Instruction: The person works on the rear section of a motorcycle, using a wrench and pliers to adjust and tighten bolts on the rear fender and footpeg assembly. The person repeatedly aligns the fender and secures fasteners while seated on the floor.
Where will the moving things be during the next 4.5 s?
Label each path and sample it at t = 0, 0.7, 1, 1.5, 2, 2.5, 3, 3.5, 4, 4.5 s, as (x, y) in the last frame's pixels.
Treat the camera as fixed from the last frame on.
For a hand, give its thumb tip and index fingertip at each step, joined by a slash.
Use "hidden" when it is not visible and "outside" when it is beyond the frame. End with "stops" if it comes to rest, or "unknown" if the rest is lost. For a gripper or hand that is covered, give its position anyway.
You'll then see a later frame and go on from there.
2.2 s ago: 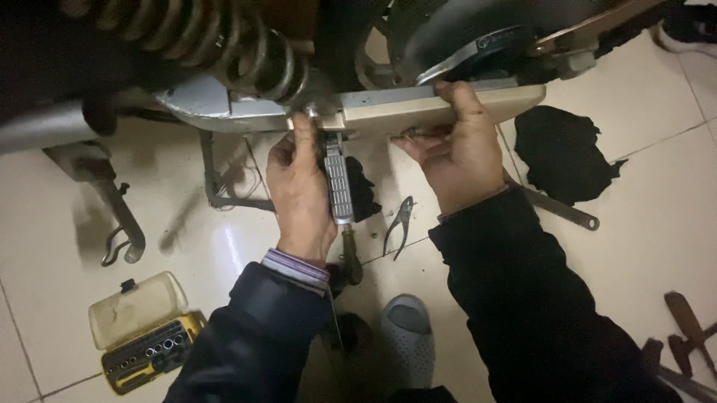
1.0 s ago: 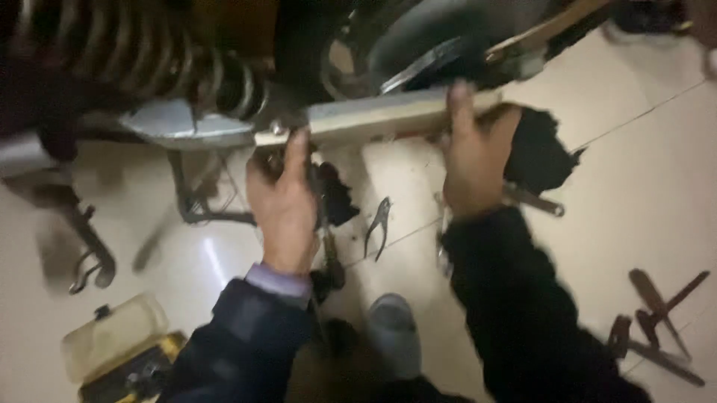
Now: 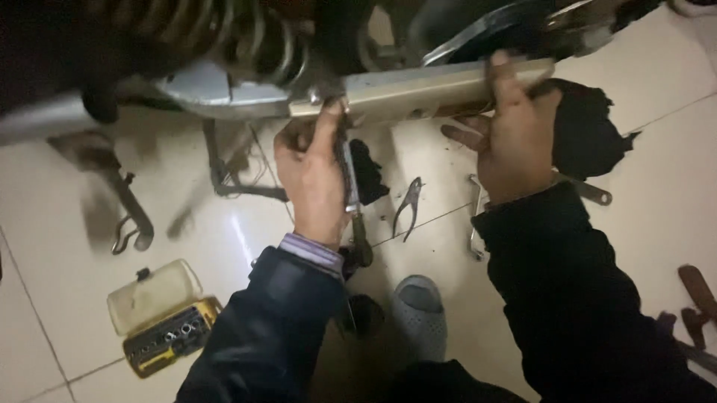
beige swingarm cover with red reflector: (419, 96) (418, 96) (418, 99) (418, 97) (418, 101) (412, 97) (398, 99) (430, 100) stops
left hand: (332, 105)/(314, 113) (330, 104)/(313, 108) (331, 110)/(315, 109) (330, 108)/(314, 111) (325, 106)/(313, 108) (321, 107)/(303, 115) (268, 117)/(289, 110) (253, 114)/(288, 118) (256, 112)/(282, 123) (253, 115)/(283, 113)
right hand: (502, 60)/(526, 73) (491, 69)/(516, 69) (497, 75)/(514, 76) (424, 116)/(442, 67) (415, 121)/(456, 86) (411, 124)/(434, 67) (388, 138)/(395, 81) (309, 130)/(343, 71) (310, 128)/(338, 83) (302, 133)/(318, 78)

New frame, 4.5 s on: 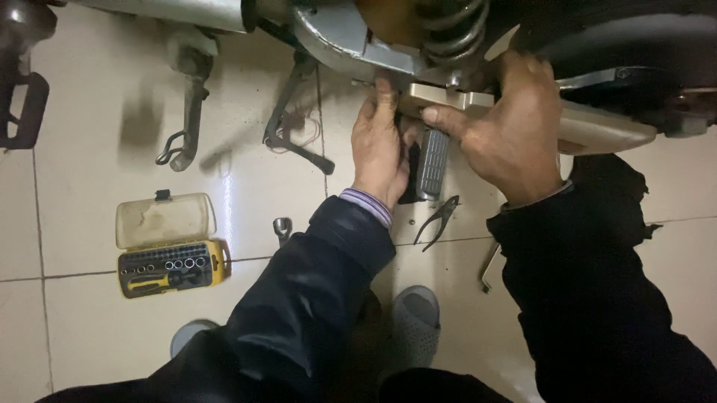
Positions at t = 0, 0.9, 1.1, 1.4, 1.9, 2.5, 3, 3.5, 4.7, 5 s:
beige swingarm cover with red reflector: (560, 125) (512, 114) (507, 116) (517, 115) (532, 116) (536, 117) (534, 118) (533, 121) (525, 116) (525, 116)
left hand: (381, 78)/(396, 88) (383, 107)/(423, 111) (427, 148)/(469, 130) (502, 139)/(475, 115) (538, 101)/(505, 116) (554, 100)/(510, 112) (529, 111)/(506, 118) (511, 219)/(486, 217) (441, 165)/(418, 166) (453, 173)/(424, 167)
right hand: (426, 112)/(471, 66) (533, 144)/(549, 102) (535, 146)/(572, 112) (525, 147)/(552, 98) (520, 137)/(557, 110) (560, 157)/(625, 110) unknown

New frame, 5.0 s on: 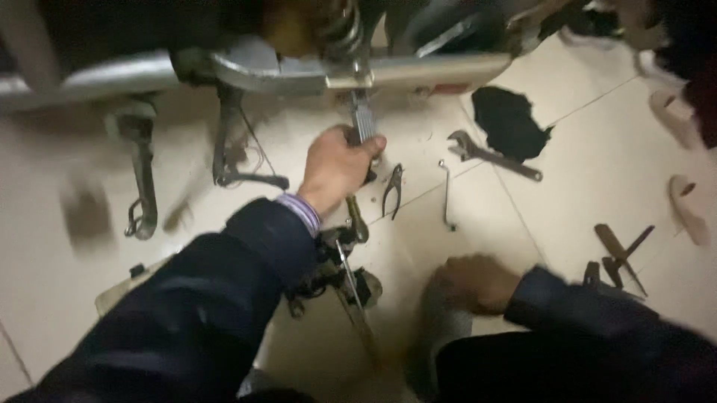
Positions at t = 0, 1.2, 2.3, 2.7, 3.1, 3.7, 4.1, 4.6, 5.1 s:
left hand: (381, 135)/(359, 142) (387, 73)/(371, 91) (369, 93)/(380, 94) (379, 89)/(366, 112) (399, 130)/(355, 109) (360, 68)/(360, 85) (360, 74)/(359, 81) (401, 65)/(382, 80) (367, 82)/(366, 89)
right hand: (444, 292)/(452, 293) (494, 44)/(468, 55) (476, 64)/(465, 71) (497, 48)/(481, 62) (497, 52)/(472, 53) (429, 51)/(391, 81) (391, 39)/(374, 75) (377, 62)/(368, 71) (481, 52)/(443, 67)

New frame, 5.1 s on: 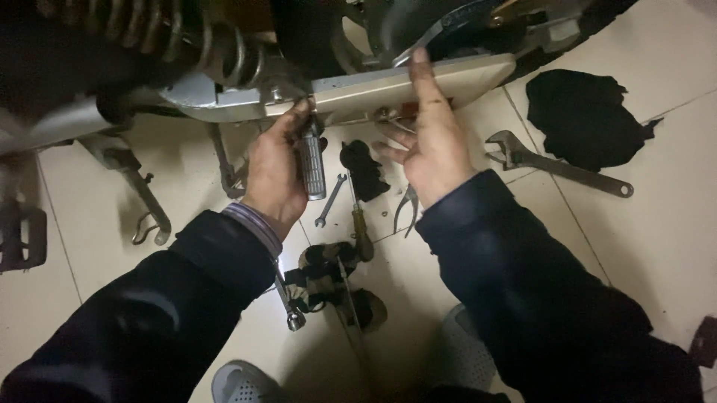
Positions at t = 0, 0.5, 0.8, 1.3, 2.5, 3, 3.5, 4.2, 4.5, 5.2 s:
left hand: (295, 107)/(309, 111) (302, 111)/(266, 137) (376, 159)/(344, 90) (392, 109)/(366, 74) (388, 113)/(369, 63) (390, 116)/(374, 72) (389, 117)/(371, 69) (380, 116)/(366, 91) (358, 115)/(374, 80) (274, 166)/(269, 152)
right hand: (420, 64)/(413, 73) (438, 87)/(468, 91) (485, 84)/(494, 70) (450, 98)/(403, 90) (454, 97)/(407, 80) (427, 80)/(416, 82) (427, 75)/(419, 107) (367, 224)/(379, 214) (357, 240)/(373, 236) (352, 336)/(346, 319)

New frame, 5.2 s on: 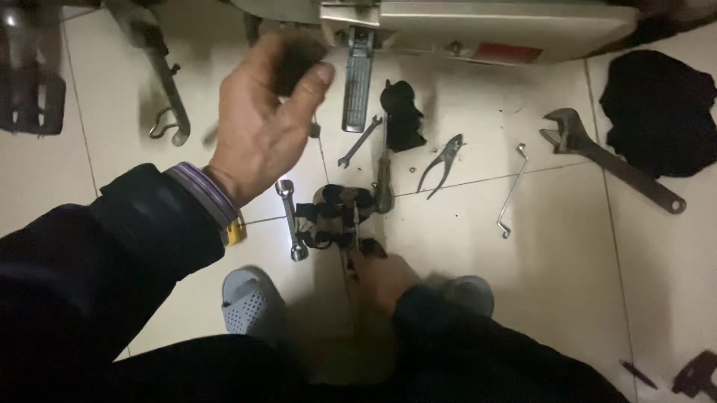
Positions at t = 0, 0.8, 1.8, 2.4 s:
beige swingarm cover with red reflector: (470, 29) (470, 29) (428, 17) (432, 20)
left hand: (326, 70)/(322, 53) (302, 29)/(320, 51) outside/(326, 26) outside/(314, 41)
right hand: (355, 279)/(352, 262) (428, 88)/(461, 58) (382, 33)/outside (377, 51)/outside

